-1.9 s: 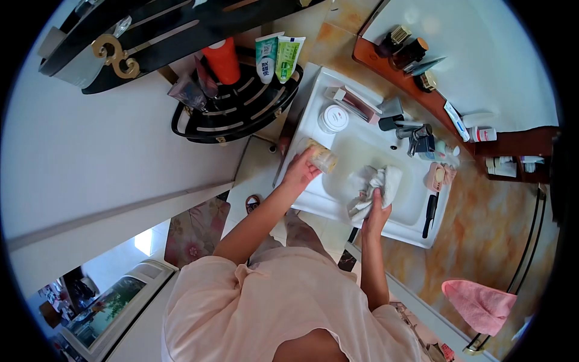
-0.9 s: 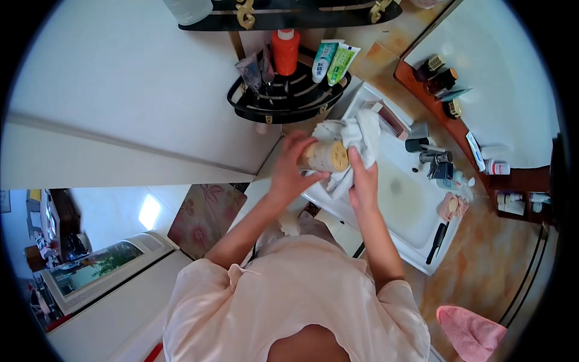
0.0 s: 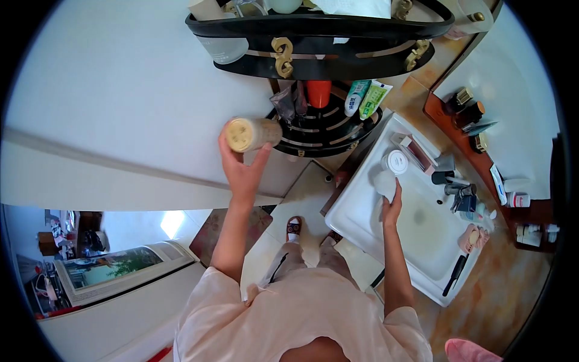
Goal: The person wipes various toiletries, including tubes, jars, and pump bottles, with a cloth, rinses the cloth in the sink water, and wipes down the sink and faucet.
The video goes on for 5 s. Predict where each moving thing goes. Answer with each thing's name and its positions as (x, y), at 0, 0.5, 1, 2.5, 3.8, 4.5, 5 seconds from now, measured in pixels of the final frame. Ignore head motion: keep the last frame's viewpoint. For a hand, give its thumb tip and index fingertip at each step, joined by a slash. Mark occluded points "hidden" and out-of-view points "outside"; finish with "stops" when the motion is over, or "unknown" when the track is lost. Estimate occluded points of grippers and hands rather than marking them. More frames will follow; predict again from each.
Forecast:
clear jar with yellow lid: (252, 134) (257, 138) (272, 221) (260, 191) (245, 211) (249, 158) (276, 120)
white cloth: (385, 186) (387, 192) (279, 178) (316, 141) (271, 139) (300, 163) (349, 238)
left hand: (268, 146)/(239, 124) (273, 146)/(239, 126) (269, 231)/(260, 200) (261, 205)/(253, 177) (248, 228)/(236, 197) (260, 173)/(224, 139) (289, 130)/(265, 102)
right hand: (386, 197)/(397, 179) (389, 204)/(401, 182) (284, 192)/(293, 164) (315, 150)/(319, 128) (267, 154)/(263, 138) (279, 168)/(272, 155) (378, 234)/(377, 216)

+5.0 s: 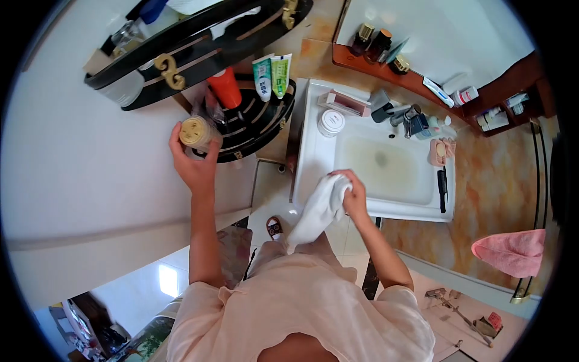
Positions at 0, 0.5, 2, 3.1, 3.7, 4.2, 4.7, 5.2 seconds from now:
clear jar with yellow lid: (199, 135) (211, 140) stops
white cloth: (321, 207) (320, 156) (322, 184) (431, 212) (427, 210) (429, 217) (433, 214) (435, 211)
left hand: (214, 138)/(181, 123) (220, 144)/(199, 127) (281, 191)/(282, 181) (372, 218)/(374, 209) (426, 197)/(426, 196) (436, 185)/(435, 183) (373, 231)/(374, 229) (311, 260)/(303, 250)
right hand: (346, 191)/(335, 175) (315, 173)/(318, 150) (309, 210)/(310, 190) (427, 225)/(430, 214) (427, 228)/(430, 214) (426, 229)/(430, 214) (427, 224)/(429, 213) (436, 218)/(439, 207)

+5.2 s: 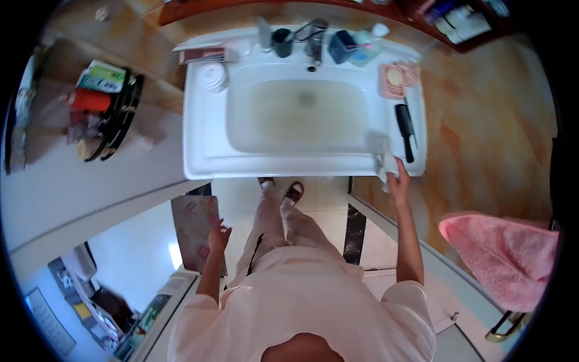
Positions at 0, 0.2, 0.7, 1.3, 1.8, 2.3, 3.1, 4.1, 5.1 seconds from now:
white cloth: (385, 163) (354, 164) (312, 154) (347, 151) (363, 136) (317, 114) (325, 113) (299, 102) (314, 105)
left hand: (231, 229)/(222, 219) (232, 215)/(226, 205) (225, 200)/(221, 191) (267, 155)/(265, 150) (275, 108)/(271, 108) (291, 103)/(293, 101) (306, 115)/(309, 107) (304, 101)/(303, 96) (280, 104)/(284, 99)
right hand: (388, 173)/(391, 157) (352, 184)/(348, 164) (325, 147)/(324, 140) (363, 145)/(361, 141) (378, 132)/(378, 131) (342, 95)/(340, 100) (342, 122)/(343, 110) (311, 107)/(310, 101) (352, 106)/(347, 101)

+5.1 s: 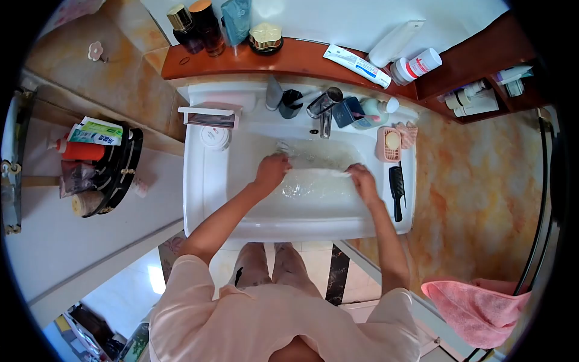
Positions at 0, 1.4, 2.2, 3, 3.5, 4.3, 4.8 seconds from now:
white cloth: (317, 176) (301, 169) (297, 177) (295, 193) (302, 180) (297, 190) (302, 181)
left hand: (284, 172)/(288, 168) (287, 177)/(282, 174) (289, 169)/(294, 163) (289, 166)/(302, 169) (292, 167)/(294, 169) (295, 165)/(305, 168) (289, 175)/(283, 176)
right hand: (352, 177)/(349, 173) (315, 172)/(316, 163) (289, 174)/(293, 175) (292, 201)/(290, 188) (308, 162)/(307, 167) (288, 206)/(289, 197) (313, 169)/(316, 170)

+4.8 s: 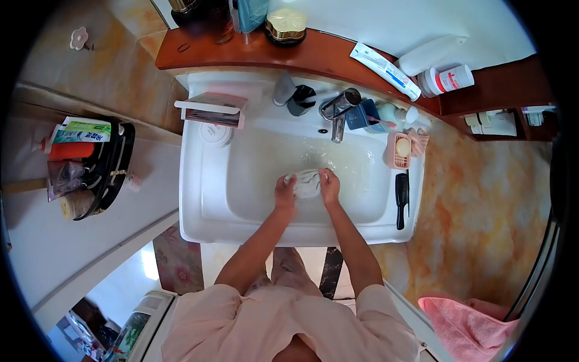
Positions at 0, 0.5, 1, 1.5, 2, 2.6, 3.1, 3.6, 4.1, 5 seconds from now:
white cloth: (307, 183) (299, 196) (309, 186) (307, 182) (306, 183) (321, 239) (319, 203) (328, 188) (337, 181) (358, 175)
left hand: (293, 176)/(286, 176) (294, 174)/(305, 179) (290, 164)/(298, 171) (318, 189)/(316, 180) (312, 201)/(299, 175) (332, 236)/(349, 233) (336, 200)/(331, 200) (338, 203)/(329, 191) (338, 199)/(325, 183) (358, 192)/(346, 171)
right hand: (319, 171)/(321, 172) (306, 205)/(303, 193) (325, 174)/(321, 172) (315, 168)/(311, 170) (331, 167)/(322, 168) (334, 192)/(323, 169) (312, 163)/(312, 165) (328, 163)/(327, 165) (365, 137)/(369, 133) (358, 180)/(361, 168)

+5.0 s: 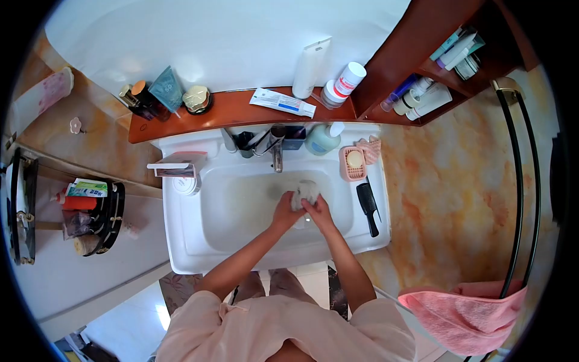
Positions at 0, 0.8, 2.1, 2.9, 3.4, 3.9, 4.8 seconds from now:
white cloth: (305, 195) (385, 236) (250, 309) (224, 279) (256, 288) (260, 312) (256, 260)
pale blue pump bottle: (323, 138) (330, 137) (243, 300) (255, 296) (227, 309) (205, 301) (216, 293)
left hand: (308, 209)/(295, 194) (342, 151)/(316, 133) (265, 316)/(243, 272) (261, 300)/(250, 266) (236, 316)/(255, 283) (217, 302)/(196, 272) (211, 299)/(201, 259)
right hand: (305, 199)/(308, 189) (415, 234)/(405, 228) (234, 320)/(264, 281) (248, 282)/(271, 266) (263, 301)/(266, 255) (290, 332)/(272, 291) (301, 268)/(292, 250)

